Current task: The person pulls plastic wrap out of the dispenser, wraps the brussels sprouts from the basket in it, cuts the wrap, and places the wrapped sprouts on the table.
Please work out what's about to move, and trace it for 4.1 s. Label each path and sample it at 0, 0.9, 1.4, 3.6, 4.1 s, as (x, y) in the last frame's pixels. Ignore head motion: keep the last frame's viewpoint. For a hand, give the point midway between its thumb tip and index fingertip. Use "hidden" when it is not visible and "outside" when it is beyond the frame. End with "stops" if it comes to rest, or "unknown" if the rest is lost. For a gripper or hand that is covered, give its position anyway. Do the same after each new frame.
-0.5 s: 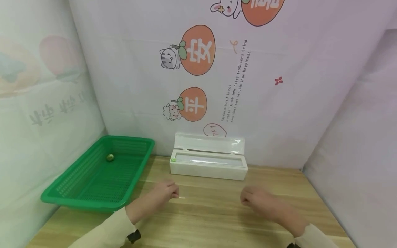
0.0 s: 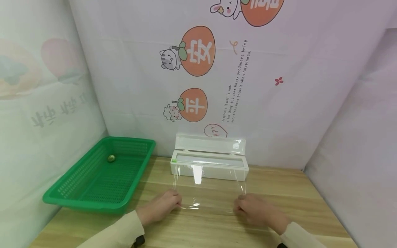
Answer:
left hand: (184, 208) (182, 207) (177, 195) (116, 160) (122, 164)

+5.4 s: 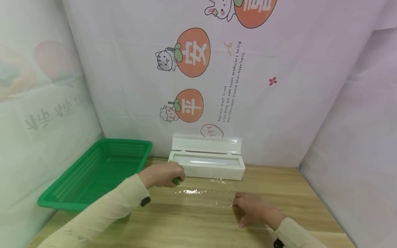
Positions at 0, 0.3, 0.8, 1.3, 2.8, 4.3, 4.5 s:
green brussels sprout: (177, 181) (198, 195) (205, 191) (203, 193) (204, 189) stops
clear plastic wrap sheet: (205, 192) (210, 193) (214, 193) (212, 192) (204, 192) (205, 188) (205, 186)
left hand: (181, 187) (203, 200) (210, 197) (206, 192) (175, 206) (176, 191) (177, 189)
right hand: (241, 218) (241, 217) (240, 217) (241, 218) (239, 208) (240, 194) (241, 191)

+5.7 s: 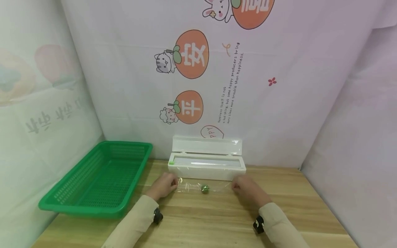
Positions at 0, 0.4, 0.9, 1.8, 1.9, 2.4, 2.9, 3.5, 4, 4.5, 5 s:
clear plastic wrap sheet: (205, 185) (203, 186) (201, 187) (204, 190) (204, 189) (202, 186) (203, 184) (197, 184) stops
left hand: (180, 186) (178, 187) (177, 186) (206, 192) (206, 191) (210, 186) (207, 185) (194, 173) (181, 161) (178, 162) (178, 163)
right hand: (239, 190) (242, 190) (244, 188) (209, 191) (208, 191) (208, 187) (208, 185) (212, 182) (204, 174) (193, 167) (179, 166)

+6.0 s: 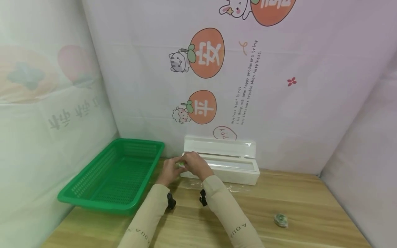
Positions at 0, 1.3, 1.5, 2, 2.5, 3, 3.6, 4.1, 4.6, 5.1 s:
green brussels sprout: (216, 186) (216, 186) (216, 186) (216, 186) (216, 184) (216, 186) (217, 195) (214, 204) stops
clear plastic wrap sheet: (198, 185) (198, 185) (198, 185) (216, 191) (216, 188) (215, 192) (217, 205) (215, 216) (213, 212) (219, 212)
left hand: (191, 163) (188, 164) (188, 162) (215, 182) (220, 185) (221, 189) (219, 197) (216, 208) (206, 204) (198, 201)
right hand: (188, 163) (262, 173) (253, 176) (225, 188) (219, 184) (220, 189) (223, 198) (219, 207) (225, 207) (241, 206)

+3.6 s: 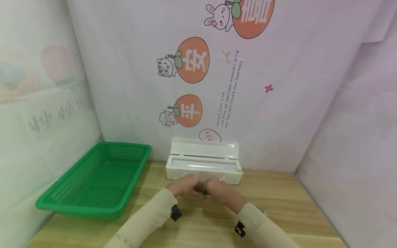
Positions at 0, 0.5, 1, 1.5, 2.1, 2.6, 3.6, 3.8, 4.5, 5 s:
green brussels sprout: (203, 194) (200, 203) (200, 204) (200, 204) (201, 199) (201, 197) (201, 196) (202, 196) (203, 194) (205, 199)
clear plastic wrap sheet: (203, 193) (202, 204) (200, 201) (206, 200) (206, 193) (205, 191) (212, 191) (212, 189) (211, 187) (211, 191)
left hand: (205, 196) (203, 206) (192, 204) (185, 201) (180, 197) (175, 195) (201, 196) (204, 197) stops
right hand: (208, 196) (205, 206) (211, 205) (225, 203) (232, 204) (234, 201) (215, 195) (209, 195) (209, 199) (209, 202)

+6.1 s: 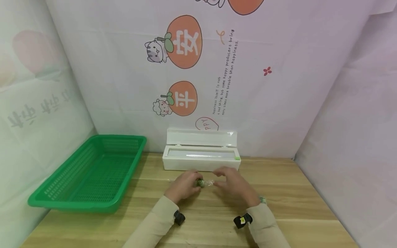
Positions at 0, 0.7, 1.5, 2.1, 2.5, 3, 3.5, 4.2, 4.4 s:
green brussels sprout: (201, 183) (195, 180) (194, 177) (192, 172) (194, 170) (198, 173) (207, 179) (210, 179) (205, 171)
clear plastic wrap sheet: (205, 183) (203, 180) (206, 177) (205, 170) (207, 168) (208, 169) (211, 176) (208, 178) (202, 170)
left hand: (206, 186) (200, 182) (199, 178) (197, 174) (199, 172) (203, 175) (212, 180) (214, 179) (210, 173)
right hand: (217, 179) (225, 175) (227, 177) (227, 170) (231, 164) (233, 163) (227, 167) (224, 162) (219, 162)

